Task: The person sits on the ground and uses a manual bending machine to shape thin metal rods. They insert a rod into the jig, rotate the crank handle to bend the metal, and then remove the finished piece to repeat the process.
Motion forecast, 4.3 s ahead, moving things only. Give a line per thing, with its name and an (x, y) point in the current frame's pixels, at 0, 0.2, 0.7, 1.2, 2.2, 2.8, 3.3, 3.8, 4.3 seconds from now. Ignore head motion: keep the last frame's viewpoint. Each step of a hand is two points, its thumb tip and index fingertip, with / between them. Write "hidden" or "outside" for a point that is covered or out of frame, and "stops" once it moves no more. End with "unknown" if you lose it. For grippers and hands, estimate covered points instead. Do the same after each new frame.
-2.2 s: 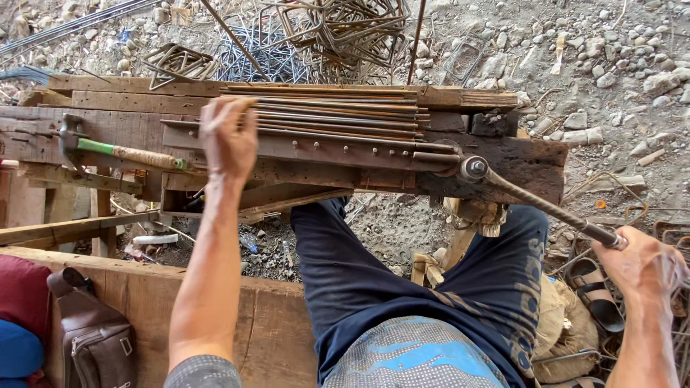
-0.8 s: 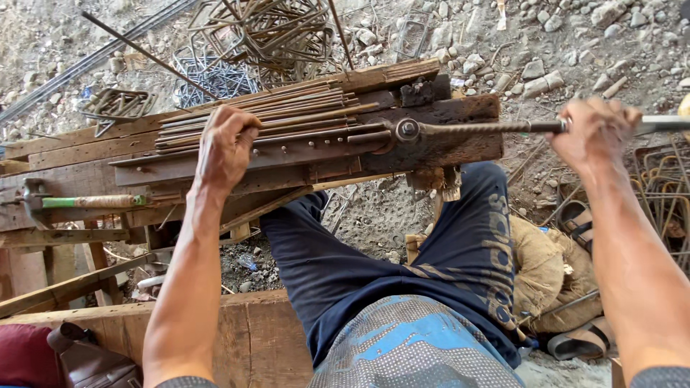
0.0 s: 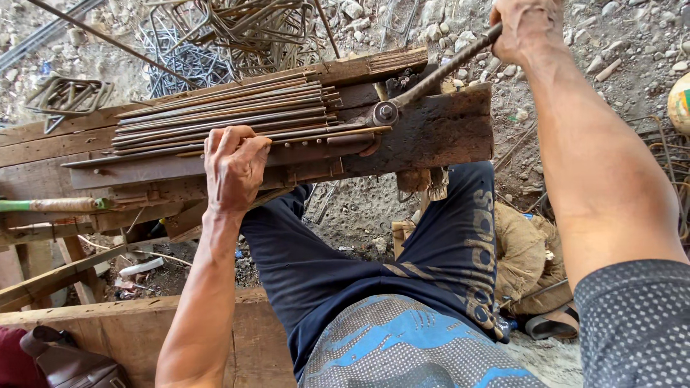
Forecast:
long steel bender lever handle: (507, 26) (497, 13) (518, 15) (567, 129) (560, 149) (555, 52) stops
thin rusty metal rod: (285, 141) (285, 141) (290, 139) (274, 144) (282, 147) (427, 164) (475, 119) (362, 132) (376, 131)
left hand: (267, 142)/(267, 139) (266, 144)/(267, 139) (264, 139)/(261, 127) (272, 146)/(265, 136) (264, 142)/(271, 148) (427, 192)/(428, 171) (328, 203)/(334, 188) (315, 155)/(312, 137) (326, 155)/(322, 140)
right hand: (499, 37)/(498, 34) (486, 29)/(483, 24) (531, 15)/(539, 21) (546, 132)/(585, 144) (540, 155)/(574, 126) (438, 206)/(435, 189) (511, 144)/(506, 138) (459, 119)/(465, 131) (454, 133)/(457, 140)

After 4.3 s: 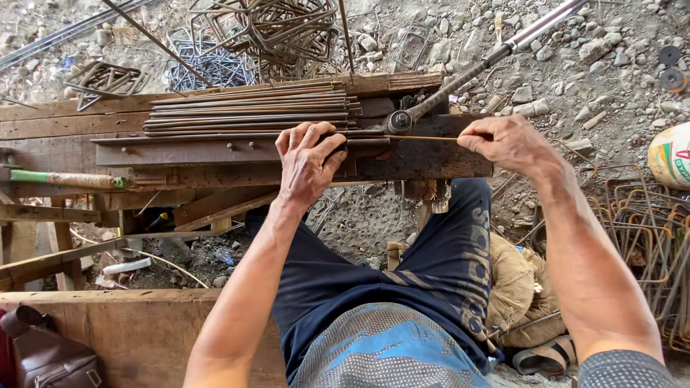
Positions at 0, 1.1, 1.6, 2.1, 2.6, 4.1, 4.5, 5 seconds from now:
long steel bender lever handle: (514, 44) (543, 78) (548, 229) (552, 205) (553, 186) (517, 80) stops
thin rusty metal rod: (394, 137) (411, 147) (388, 199) (390, 198) (391, 192) (389, 159) (390, 144) (399, 141)
left hand: (346, 154)/(344, 140) (346, 156)/(345, 142) (386, 249)/(394, 233) (393, 264)/(399, 259) (399, 264)/(400, 260) (425, 262)/(419, 252) (343, 181)/(334, 160) (347, 177)/(342, 152)
right hand: (462, 145)/(464, 153) (539, 59)/(549, 73) (524, 226)/(549, 238) (528, 204)/(558, 215) (533, 186)/(552, 196) (396, 220)/(401, 213) (442, 154)/(437, 151) (446, 134)/(445, 128)

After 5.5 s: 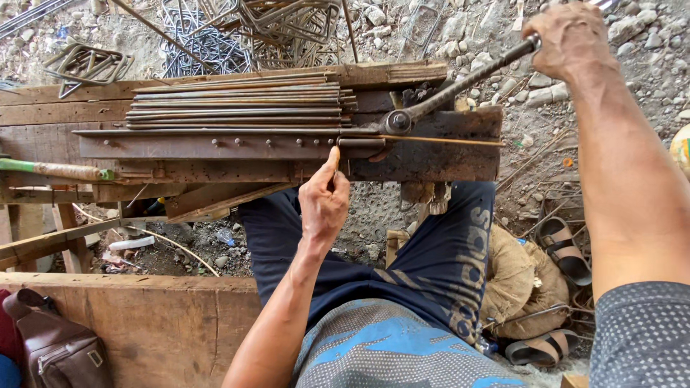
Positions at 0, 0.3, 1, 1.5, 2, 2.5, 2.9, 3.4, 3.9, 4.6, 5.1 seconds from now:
long steel bender lever handle: (537, 42) (548, 53) (553, 252) (553, 239) (558, 218) (562, 219) (561, 210) (567, 179) (544, 54) (543, 51) (584, 147)
thin rusty metal rod: (404, 138) (405, 141) (389, 169) (388, 167) (389, 161) (395, 157) (388, 131) (389, 133) (379, 138) (379, 139) (378, 145)
left hand: (337, 173)/(334, 148) (337, 173)/(332, 149) (387, 234)/(396, 221) (387, 240)/(396, 231) (373, 233)/(375, 210) (346, 164)/(353, 159) (368, 190)/(372, 177) (378, 194)/(378, 168) (381, 187)/(387, 167) (381, 188)/(380, 180) (382, 193)/(377, 195)
right hand: (538, 50)/(529, 42) (515, 70)/(552, 63) (536, 220)/(553, 235) (530, 211)/(555, 219) (535, 198)/(557, 210) (538, 199)/(558, 208) (540, 191)/(559, 207) (557, 159)/(571, 182) (544, 57)/(557, 64) (536, 61)/(546, 72) (545, 130)/(576, 145)

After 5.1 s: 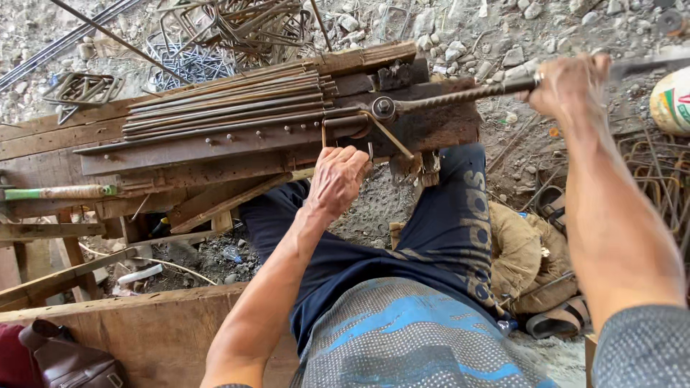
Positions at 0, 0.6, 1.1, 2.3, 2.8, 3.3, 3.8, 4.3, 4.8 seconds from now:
long steel bender lever handle: (539, 81) (527, 180) (531, 167) (538, 136) (520, 54) (516, 49) (512, 45) (521, 180) (512, 194)
thin rusty metal rod: (359, 122) (346, 134) (347, 137) (345, 137) (346, 141) (347, 135) (343, 139) stops
left hand: (369, 164)/(365, 167) (365, 164)/(360, 169) (363, 167)/(361, 156) (370, 165)/(361, 138) (371, 168)/(366, 138) (374, 159)/(372, 134) (369, 163)/(363, 134) stops
right hand: (512, 89)/(542, 98) (501, 184)/(529, 194) (507, 169)/(531, 174) (519, 137)/(539, 147) (513, 56)/(530, 66) unknown

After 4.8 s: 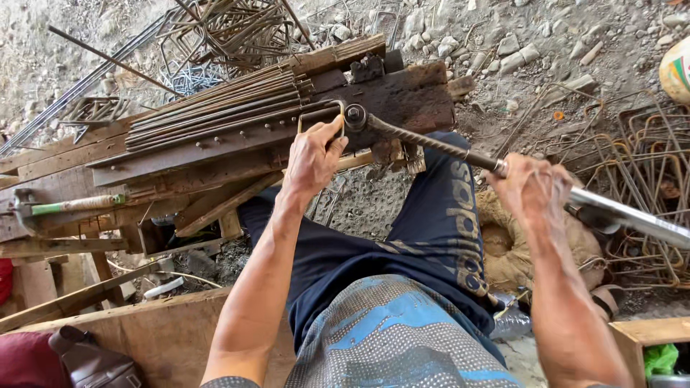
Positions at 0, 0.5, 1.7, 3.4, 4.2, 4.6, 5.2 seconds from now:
long steel bender lever handle: (501, 168) (501, 169) (519, 127) (544, 132) (521, 132) (520, 125) (499, 55)
thin rusty metal rod: (321, 123) (321, 124) (318, 121) hidden (48, 147) stops
thin rusty metal rod: hidden hidden hidden hidden hidden (204, 106) (253, 134)
left hand: (346, 137)/(342, 114) (349, 142)/(343, 118) (328, 118)/(334, 108) (61, 175)/(55, 169) (210, 103)/(211, 101) (206, 106)/(208, 103) (267, 129)/(268, 126)
right hand: (493, 166)/(511, 180) (484, 174)/(511, 184) (505, 131)/(525, 139) (529, 135)/(548, 148) (503, 130)/(526, 144) (506, 126)/(524, 133) (479, 90)/(483, 40)

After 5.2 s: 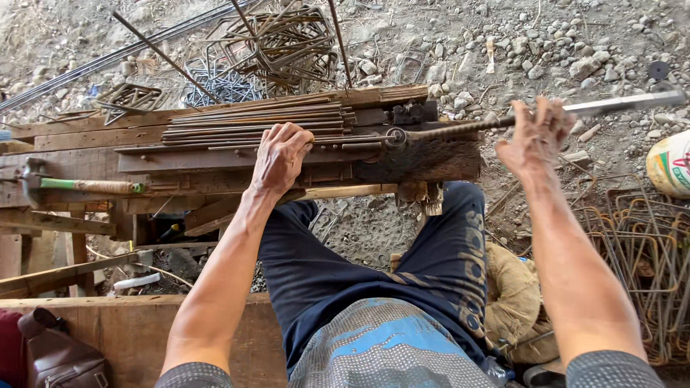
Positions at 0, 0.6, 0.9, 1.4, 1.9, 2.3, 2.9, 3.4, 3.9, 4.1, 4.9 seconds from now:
long steel bender lever handle: (528, 119) (492, 60) (492, 60) (474, 71) (495, 62) (493, 63) (506, 74) (543, 157) (522, 239) (533, 207) (534, 86)
thin rusty metal rod: (296, 144) (314, 142) (305, 143) (304, 143) (302, 140) (309, 135) (306, 137) (295, 147) (295, 151) (294, 146) (341, 131)
left hand: (310, 143)/(312, 140) (317, 146)/(316, 145) (314, 142)/(317, 140) (317, 141)/(319, 137) (315, 135)/(318, 134) (314, 135)/(317, 136) (313, 135)/(317, 136) (312, 145)/(310, 146) (313, 147)/(312, 142) (316, 151)/(318, 139) (336, 144)/(344, 137)
right hand: (504, 144)/(516, 103) (417, 139)/(416, 134) (437, 116)/(434, 112) (483, 88)/(461, 72) (505, 68)/(497, 59) (498, 64)/(497, 57) (517, 72)/(523, 74) (531, 160)/(569, 174) (519, 241)/(537, 253) (518, 219)/(549, 206) (459, 159)/(464, 137)

